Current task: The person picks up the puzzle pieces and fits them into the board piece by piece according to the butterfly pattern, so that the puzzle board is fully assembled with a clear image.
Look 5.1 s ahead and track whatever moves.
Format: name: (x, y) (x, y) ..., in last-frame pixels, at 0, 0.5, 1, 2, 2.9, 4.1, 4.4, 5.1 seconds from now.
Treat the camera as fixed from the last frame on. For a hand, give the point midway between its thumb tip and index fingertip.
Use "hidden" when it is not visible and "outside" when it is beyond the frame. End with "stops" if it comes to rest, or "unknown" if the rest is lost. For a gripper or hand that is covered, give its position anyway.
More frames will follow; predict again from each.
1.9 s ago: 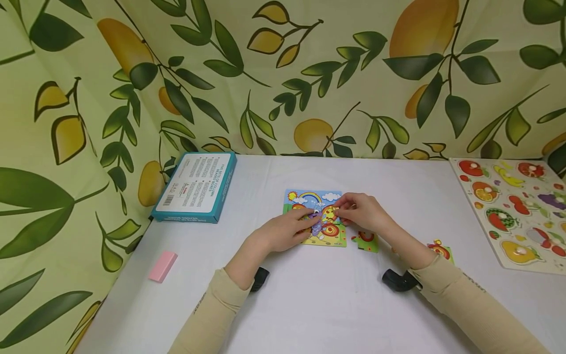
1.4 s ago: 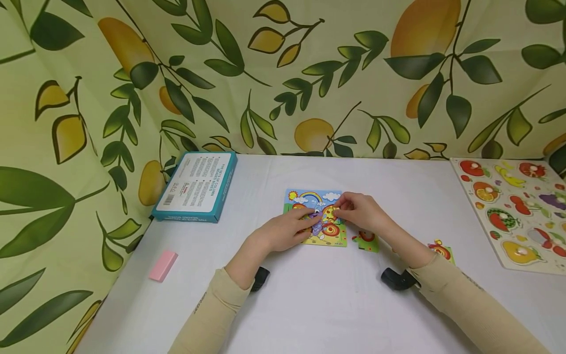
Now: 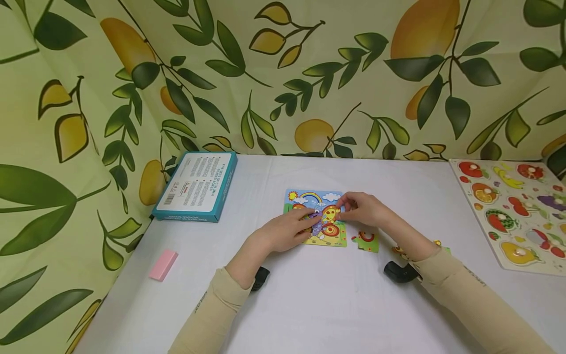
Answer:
green corner puzzle piece: (367, 241) (367, 241) (367, 241) (373, 233) (374, 233) (320, 223) (303, 226) (297, 228)
left hand: (320, 227) (320, 228) (317, 226) (289, 236) unknown
right hand: (341, 214) (347, 217) (377, 244) (387, 231) (384, 241) (326, 220) (311, 220) (307, 225)

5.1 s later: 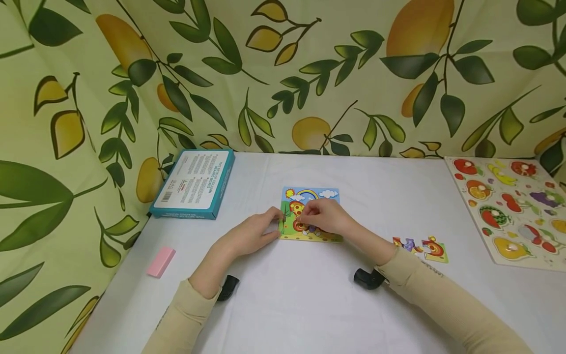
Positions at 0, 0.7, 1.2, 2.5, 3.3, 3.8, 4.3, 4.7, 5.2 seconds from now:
purple butterfly body puzzle piece: (406, 244) (406, 244) (406, 244) (406, 244) (406, 244) (406, 244) (406, 244) (404, 245) (334, 223)
left hand: (285, 227) (286, 230) (286, 230) (286, 235) (288, 234) (293, 231) stops
right hand: (304, 222) (303, 223) (302, 223) (301, 223) (302, 226) (310, 224) (396, 238) (414, 251) (342, 223)

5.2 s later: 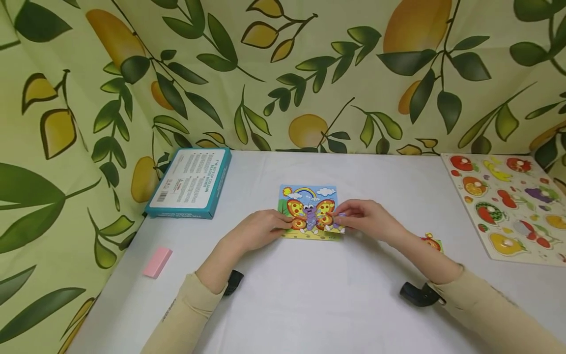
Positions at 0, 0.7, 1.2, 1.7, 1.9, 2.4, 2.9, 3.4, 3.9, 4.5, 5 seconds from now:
purple butterfly body puzzle piece: (332, 222) (308, 223) stops
orange wing corner puzzle piece: (432, 243) (432, 243) (432, 243) (432, 243) (432, 243) (432, 243) (432, 243) (432, 243) (432, 243) (434, 244) (349, 228)
left hand: (292, 232) (293, 230) (293, 233) (292, 233) (292, 233) (295, 234) (299, 236) (305, 235) stops
right hand: (339, 221) (314, 221) (312, 221) (308, 219) (307, 219) (310, 224) (314, 218) (316, 220) (392, 223) (437, 247) (361, 225)

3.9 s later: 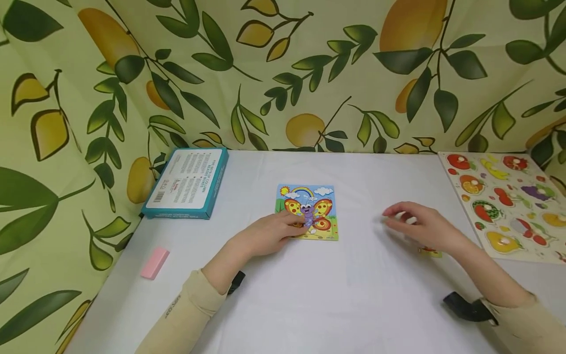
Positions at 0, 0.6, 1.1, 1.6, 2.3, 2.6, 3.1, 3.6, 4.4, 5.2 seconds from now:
orange wing corner puzzle piece: (431, 252) (430, 243) (345, 228) (325, 222) (322, 223) (322, 223) (322, 223) (323, 225) (324, 226) hidden
right hand: (389, 222) (434, 245) (358, 224) (334, 220) (332, 221) (332, 221) (331, 220) (329, 217) (330, 224) unknown

